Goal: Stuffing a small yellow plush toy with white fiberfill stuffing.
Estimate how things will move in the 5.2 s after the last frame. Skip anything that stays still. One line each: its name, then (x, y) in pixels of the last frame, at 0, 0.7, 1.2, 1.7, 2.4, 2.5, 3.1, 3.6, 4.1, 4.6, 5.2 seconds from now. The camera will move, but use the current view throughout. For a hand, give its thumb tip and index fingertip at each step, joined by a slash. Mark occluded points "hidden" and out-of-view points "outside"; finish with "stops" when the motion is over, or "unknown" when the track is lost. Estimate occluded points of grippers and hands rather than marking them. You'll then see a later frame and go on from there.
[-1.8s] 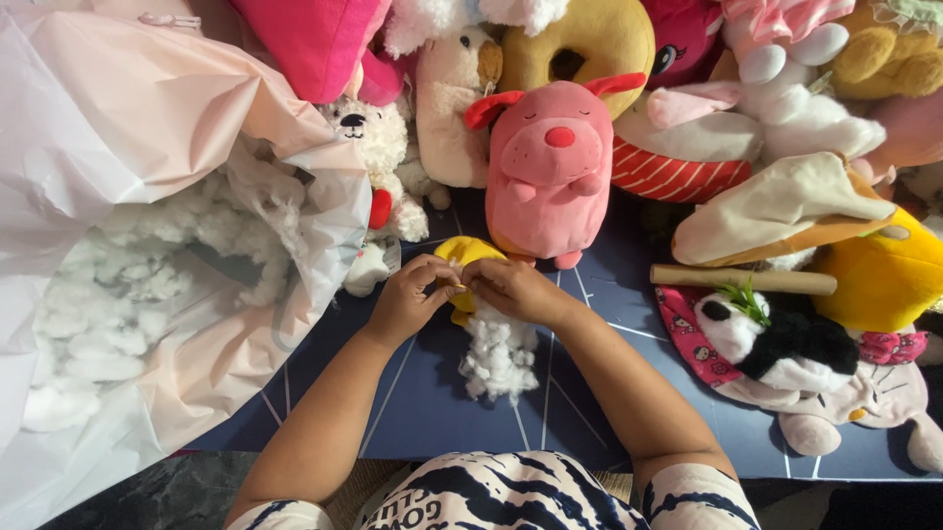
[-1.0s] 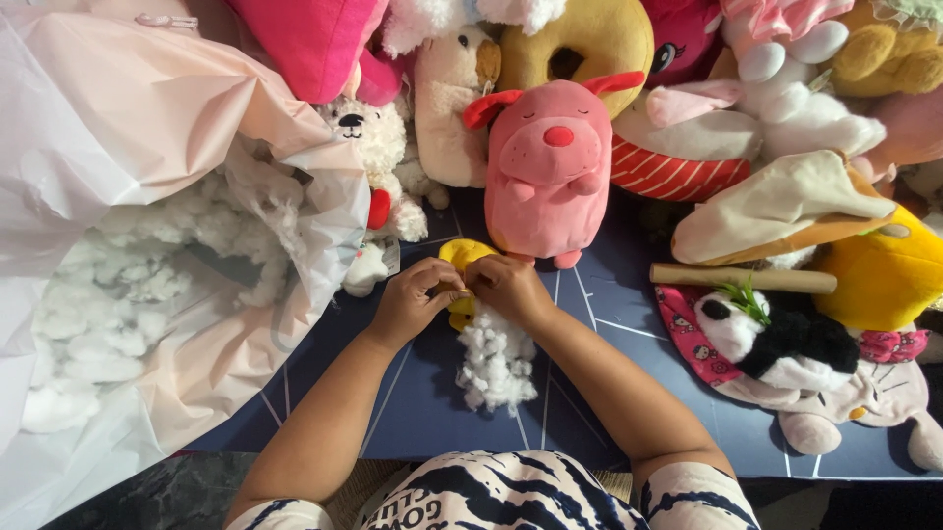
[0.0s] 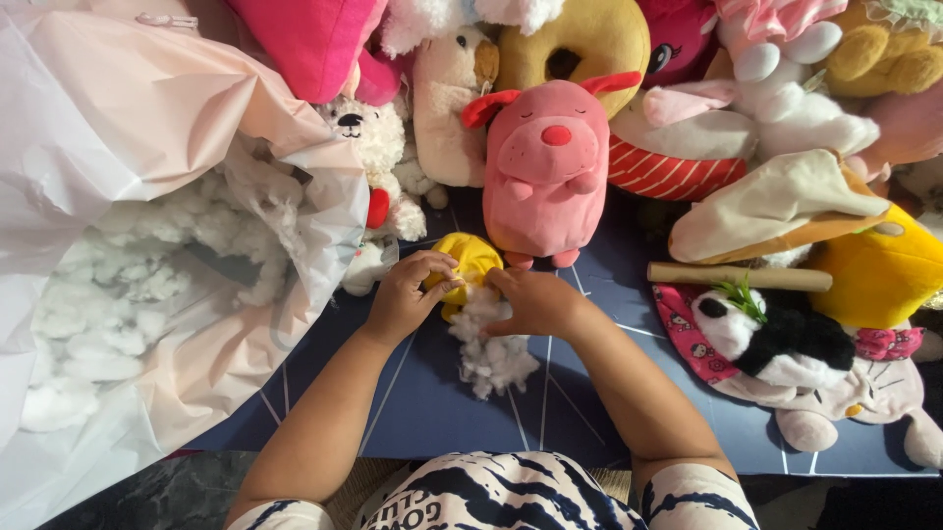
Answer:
small clump of white fiberfill: (492, 346) (496, 307) (475, 319) (497, 314) (499, 325) (499, 325) (499, 325) (499, 325) (499, 325) (499, 325) (494, 336)
left hand: (460, 279)/(453, 277) (459, 281)/(453, 278) (461, 277)/(452, 274) (458, 274)/(451, 272) (461, 281)/(458, 277) (460, 281)/(457, 278) (460, 276)/(456, 276) (468, 291)/(463, 287) (471, 295)/(465, 292) (464, 285)/(455, 282) (458, 281)/(449, 277)
right hand: (486, 336)/(491, 289) (485, 274)/(491, 262) (467, 301)/(463, 297) (485, 279)/(473, 270) (496, 281)/(487, 232) (501, 279)/(512, 240) (472, 281)/(471, 273) (446, 324)/(469, 308) (446, 341)/(472, 304) (499, 349)/(492, 279) (466, 339)/(485, 284)

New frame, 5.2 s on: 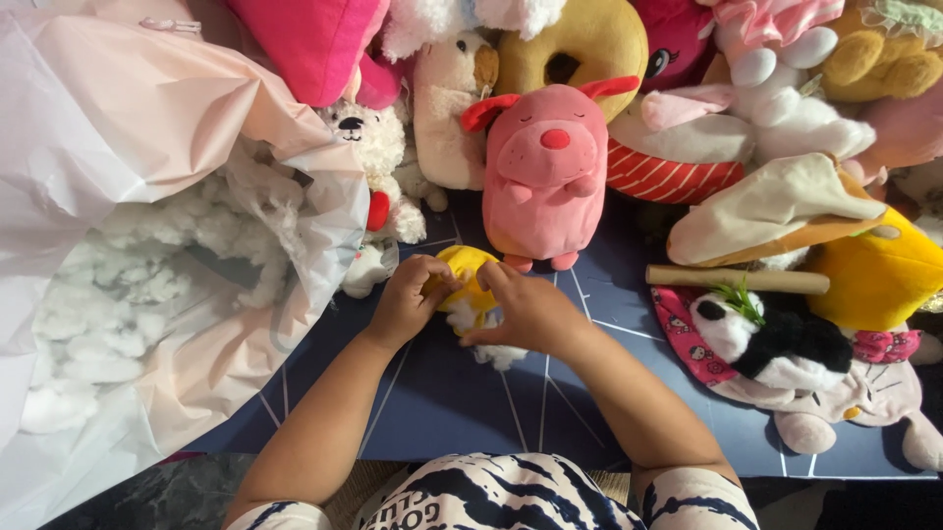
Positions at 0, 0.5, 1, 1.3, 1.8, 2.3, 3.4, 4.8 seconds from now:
left hand: (458, 283)/(449, 280) (464, 280)/(456, 276) (475, 288)/(469, 279) (456, 281)/(452, 273) (467, 290)/(458, 290) (475, 302)/(448, 295) (465, 292)/(446, 260) (449, 279)/(452, 261)
right hand: (465, 342)/(485, 287) (486, 285)/(495, 263) (471, 296)/(473, 295) (462, 296)/(470, 276) (451, 327)/(471, 308) (457, 297)/(461, 280) (474, 264)/(476, 258) (509, 329)/(497, 300)

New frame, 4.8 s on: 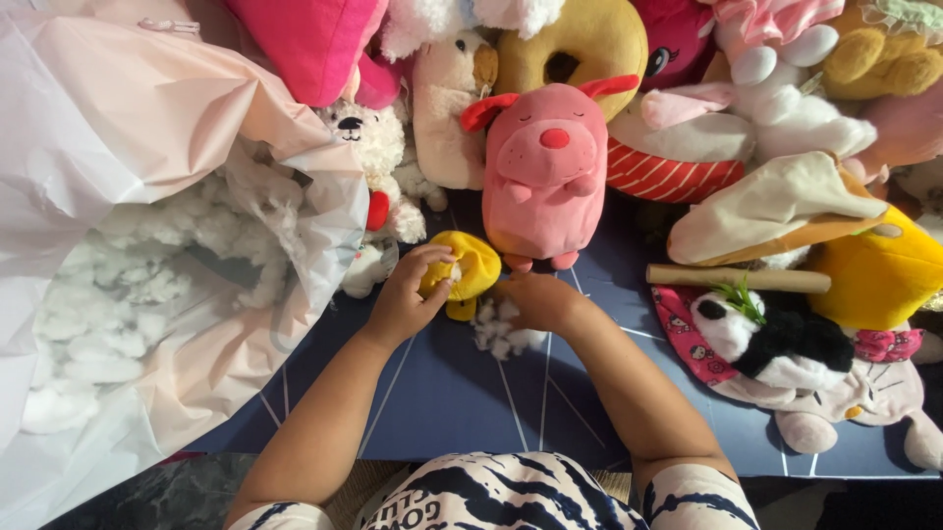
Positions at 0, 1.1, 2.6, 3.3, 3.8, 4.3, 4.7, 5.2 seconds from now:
small clump of white fiberfill: (505, 328) (492, 314) (468, 297) (466, 301) (470, 294) (466, 325) (468, 345) (468, 345)
left hand: (449, 278)/(452, 260) (462, 284)/(461, 255) (454, 282)/(439, 283) (442, 273)/(435, 282) (453, 280)/(444, 284) stops
right hand: (509, 328)/(497, 299) (498, 303)/(483, 286) (453, 301)/(468, 273) (462, 311)/(468, 258) (466, 272)/(484, 269) (440, 335)/(446, 285) (446, 305)/(455, 271) (438, 335)/(446, 298)

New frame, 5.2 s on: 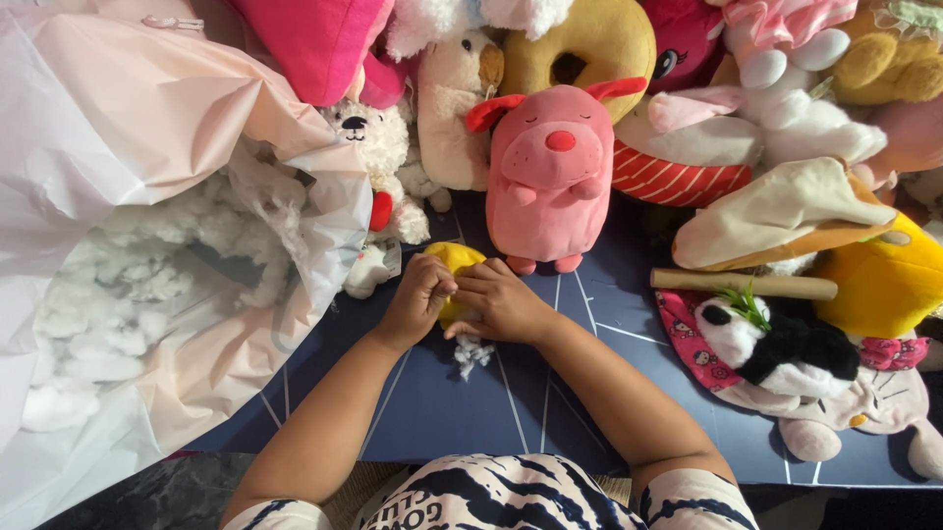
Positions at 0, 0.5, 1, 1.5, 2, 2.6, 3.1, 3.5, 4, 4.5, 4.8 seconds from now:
small clump of white fiberfill: (471, 353) (471, 353) (471, 353) (471, 353) (471, 353) (471, 353) (471, 353) (471, 353) (471, 353) (468, 302) (465, 272)
left hand: (455, 286)/(448, 293) (429, 263)/(426, 276) (439, 267)/(435, 277) (453, 285)/(447, 295) (446, 281)/(458, 280) (452, 286)/(461, 258) (441, 288)/(445, 270) (457, 280)/(438, 283) (446, 267)/(446, 269) (438, 262)/(458, 253) (446, 272)/(458, 254)
right hand: (440, 337)/(448, 300) (459, 336)/(476, 297) (461, 300)/(469, 302) (453, 311)/(455, 297) (481, 286)/(478, 266) (473, 269)/(470, 269) (462, 280)/(449, 278) (451, 310)/(467, 292) (459, 281)/(464, 273) (465, 344)/(462, 346) (470, 277)/(464, 279)

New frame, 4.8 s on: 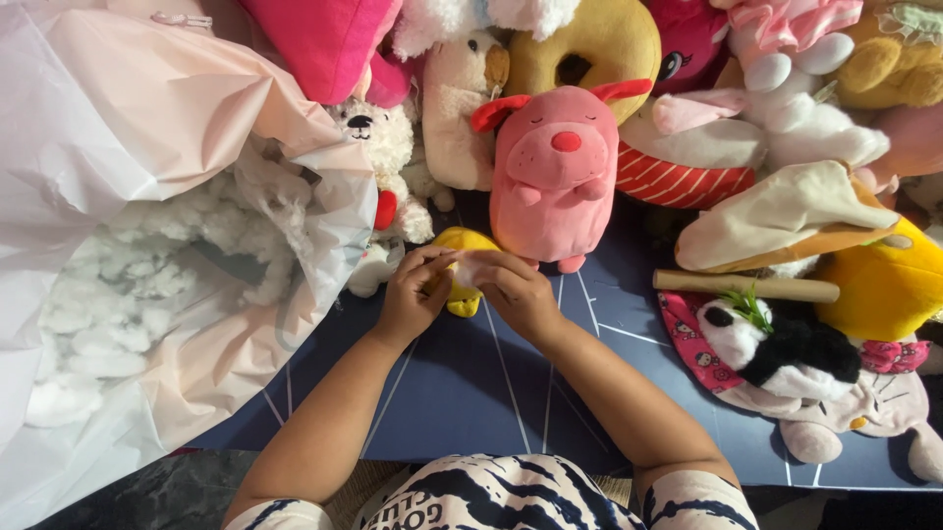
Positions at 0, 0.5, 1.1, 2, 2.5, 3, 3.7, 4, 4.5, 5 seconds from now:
small yellow plush toy: (464, 269) (467, 263) (467, 274) (487, 290) (476, 287) (446, 298) (455, 284) (450, 307) (456, 293) (452, 305)
left hand: (450, 271)/(461, 253) (451, 271)/(461, 253) (444, 271)/(446, 262) (478, 301)/(468, 258) (483, 310)/(464, 244) (423, 251)/(426, 267) (454, 254)/(443, 235) (436, 254)/(459, 262) (457, 256)/(456, 247) (436, 247)/(449, 254)
right hand: (474, 276)/(467, 278) (445, 306)/(452, 277) (461, 289)/(470, 265) (492, 253)/(495, 272) (481, 261)/(492, 262) (448, 305)/(454, 298) (462, 281)/(463, 271) (449, 305)/(466, 326) (443, 298)/(452, 274) (453, 298)/(463, 323)

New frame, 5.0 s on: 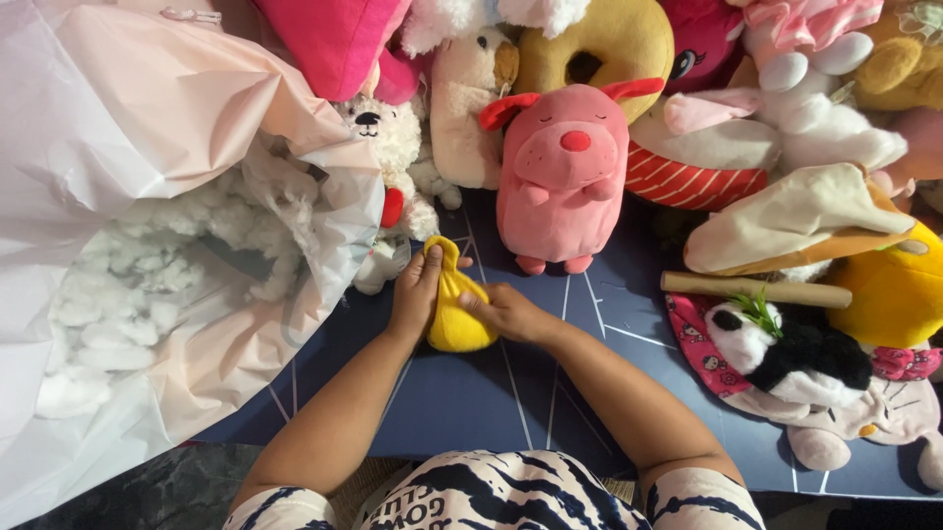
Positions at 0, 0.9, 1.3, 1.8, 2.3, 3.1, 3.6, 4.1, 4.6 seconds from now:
small yellow plush toy: (458, 302) (461, 290) (457, 281) (465, 275) (479, 251) (473, 240) stops
large clump of white fiberfill: hidden hidden hidden hidden hidden (115, 304) (164, 274) (319, 315) (489, 370)
left hand: (443, 243)/(456, 251) (455, 244)/(460, 251) (440, 243)/(444, 257) (429, 239)/(433, 245) (442, 270)/(443, 240) (158, 311)/(91, 328) (182, 299)/(144, 288) (314, 330)/(293, 304) (485, 377)/(532, 339)
right hand: (460, 295)/(470, 320) (459, 278)/(458, 294) (446, 320)/(453, 289) (483, 294)/(487, 304) (468, 298)/(463, 292) (468, 292)/(457, 282) (470, 291)/(457, 282) (472, 288)/(459, 275) (483, 280)/(464, 270)

